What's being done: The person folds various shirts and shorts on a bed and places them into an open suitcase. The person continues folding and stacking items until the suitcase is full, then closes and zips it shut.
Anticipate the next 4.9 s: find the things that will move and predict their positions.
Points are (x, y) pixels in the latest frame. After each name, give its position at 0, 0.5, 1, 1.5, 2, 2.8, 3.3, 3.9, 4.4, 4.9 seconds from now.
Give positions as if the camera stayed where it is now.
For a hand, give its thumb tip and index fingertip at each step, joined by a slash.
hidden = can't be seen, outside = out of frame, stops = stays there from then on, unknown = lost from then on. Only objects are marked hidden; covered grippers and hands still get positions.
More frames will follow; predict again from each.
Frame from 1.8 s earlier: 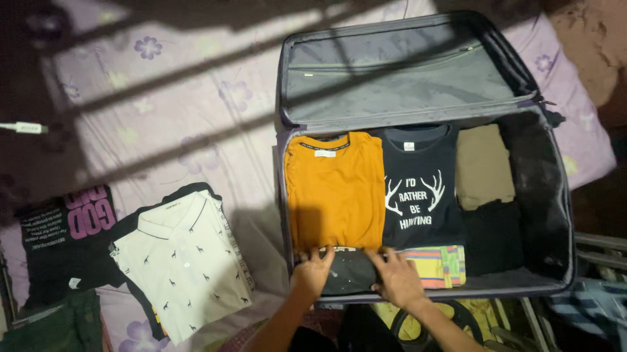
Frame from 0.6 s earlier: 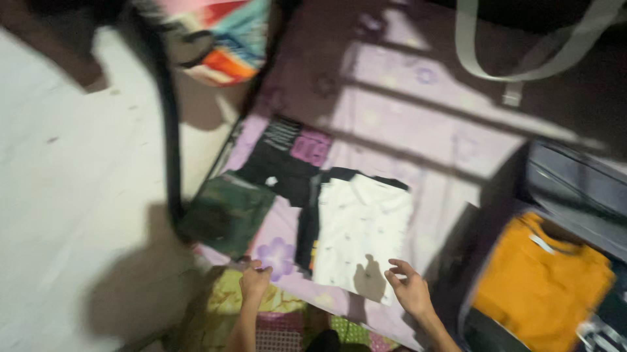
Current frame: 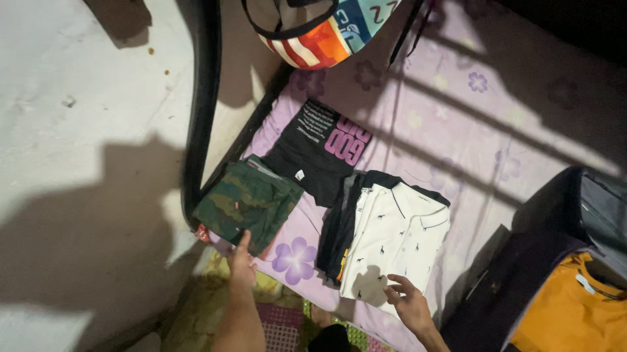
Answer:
green camouflage shorts: (249, 206) (309, 189) (486, 315) outside outside outside outside outside outside outside
left hand: (250, 234)/(241, 238) (318, 215)/(306, 195) (444, 313)/(446, 274) outside outside outside outside outside outside outside/(553, 351)
right hand: (386, 288)/(390, 277) (378, 274)/(371, 273) (548, 337)/(522, 318) outside outside outside outside outside outside outside

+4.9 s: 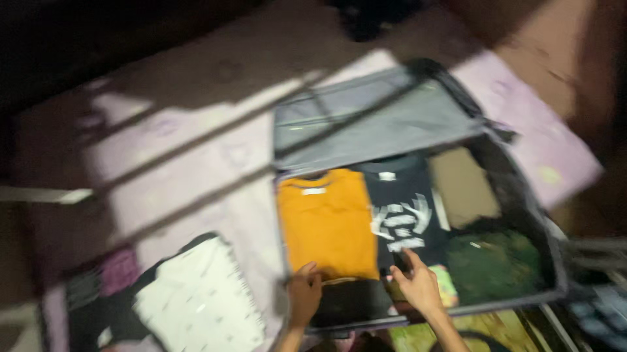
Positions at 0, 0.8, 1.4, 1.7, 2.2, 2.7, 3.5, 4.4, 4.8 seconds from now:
salmon red shorts: outside outside outside outside outside (278, 316) (428, 221) (434, 202) (438, 200)
left hand: (317, 273)/(313, 263) outside outside outside outside (256, 340)/(246, 335) (430, 223)/(428, 205) (431, 212)/(432, 179) (416, 197)/(413, 179)
right hand: (393, 269)/(406, 248) (208, 330)/(214, 311) outside/(180, 343) outside/(188, 341) (154, 347)/(169, 335) (304, 291)/(277, 279) (482, 259)/(456, 251) (440, 233)/(459, 202) (443, 234)/(462, 211)

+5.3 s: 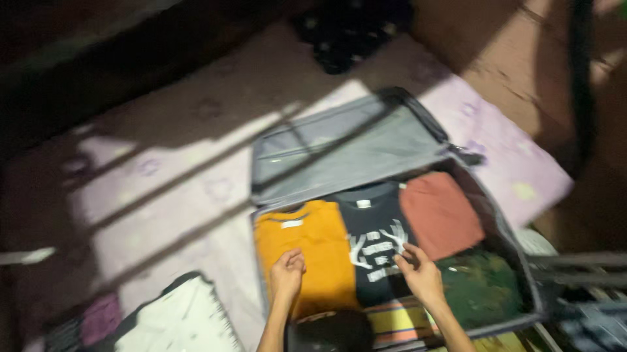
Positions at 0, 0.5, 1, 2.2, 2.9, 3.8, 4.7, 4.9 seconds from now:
white giraffe-print polo shirt: (176, 321) (176, 321) (176, 321) outside (273, 335) (418, 221) stops
left hand: (300, 258)/(301, 251) outside outside outside (200, 340)/(219, 315) (390, 232)/(393, 222) (409, 191)/(402, 175) (430, 193)/(426, 166)
right hand: (398, 258)/(406, 246) (287, 293)/(291, 280) outside/(208, 341) outside (290, 333)/(289, 316) (470, 239)/(484, 207) (438, 229)/(454, 209) (425, 242)/(449, 216)

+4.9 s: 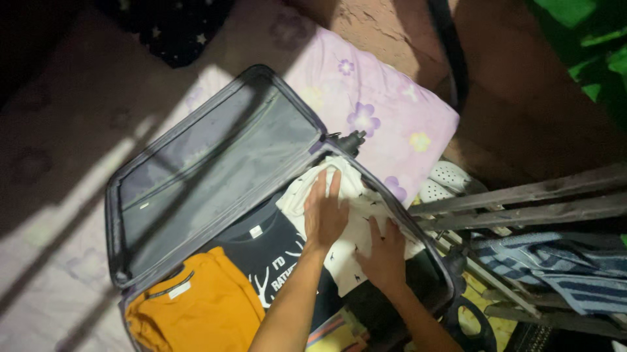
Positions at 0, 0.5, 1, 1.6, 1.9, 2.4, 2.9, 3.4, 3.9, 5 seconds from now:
white giraffe-print polo shirt: (348, 223) (343, 222) (341, 217) (372, 193) stops
left hand: (344, 201)/(331, 171) (328, 179)/(323, 158) (301, 232)/(296, 207) outside outside outside outside outside outside outside
right hand: (355, 252)/(371, 217) (351, 262)/(373, 219) (352, 264)/(376, 223) (298, 289)/(309, 257) (242, 332)/(249, 297) outside outside outside outside (251, 343)/(256, 328)

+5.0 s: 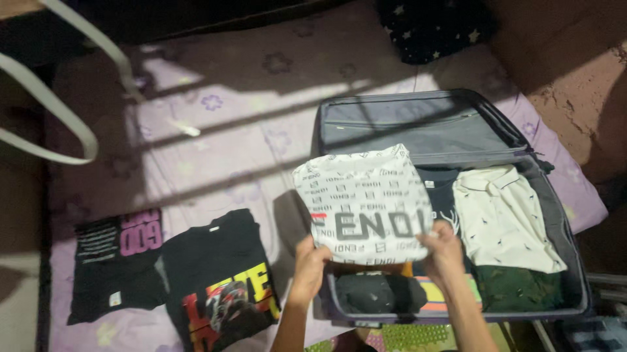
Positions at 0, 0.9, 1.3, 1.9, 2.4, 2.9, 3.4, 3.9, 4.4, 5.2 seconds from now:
white Fendi-print shirt: (366, 207) (369, 215) (384, 205) (375, 208) stops
black T-shirt with red and yellow graphic: (221, 282) (221, 282) (221, 282) (221, 282) (232, 267) (229, 266) (229, 265) (233, 270) (263, 288) (459, 211)
left hand: (330, 251)/(337, 234) (320, 251)/(320, 253) (263, 289)/(263, 287) (220, 315)/(207, 313) (221, 316)/(206, 325) (208, 306)/(208, 303) (205, 277)/(213, 277) (210, 293)/(216, 289) (229, 287)/(215, 270) (427, 219)/(417, 200)
right hand: (418, 237)/(427, 229) (405, 248)/(407, 245) (358, 208)/(354, 185) (313, 217)/(314, 200) (278, 292)/(285, 296) (279, 281)/(285, 282) (274, 271)/(273, 271) (264, 261)/(264, 266) (292, 273)/(287, 248) (500, 229)/(500, 201)

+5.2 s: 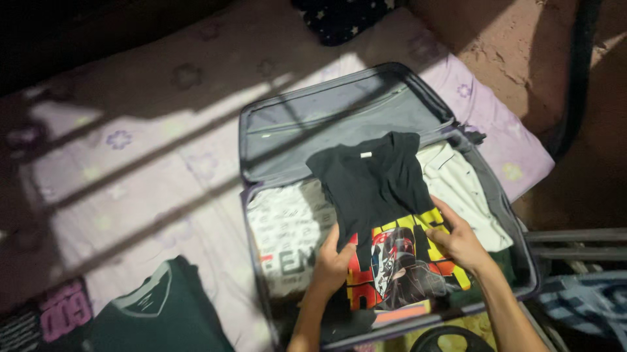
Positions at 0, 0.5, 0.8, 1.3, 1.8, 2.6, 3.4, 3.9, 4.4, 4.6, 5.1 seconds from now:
dark green V-neck shirt: (152, 318) (152, 318) (152, 318) (152, 318) (152, 318) (152, 318) (196, 318) (190, 324) (237, 341) (250, 340) (352, 258)
left hand: (350, 245)/(341, 222) (372, 232)/(370, 210) (354, 210)/(354, 176) (353, 212)/(354, 179) (302, 227)/(299, 209) outside outside outside outside outside (284, 280)/(277, 245)
right hand: (430, 235)/(428, 202) (403, 251)/(414, 222) (382, 257)/(392, 222) (381, 199)/(389, 169) (387, 216)/(397, 199) (257, 294)/(261, 274) (223, 344)/(229, 342) (210, 324)/(198, 333) (233, 335)/(220, 337) (267, 335)/(254, 334) (386, 245)/(374, 241)

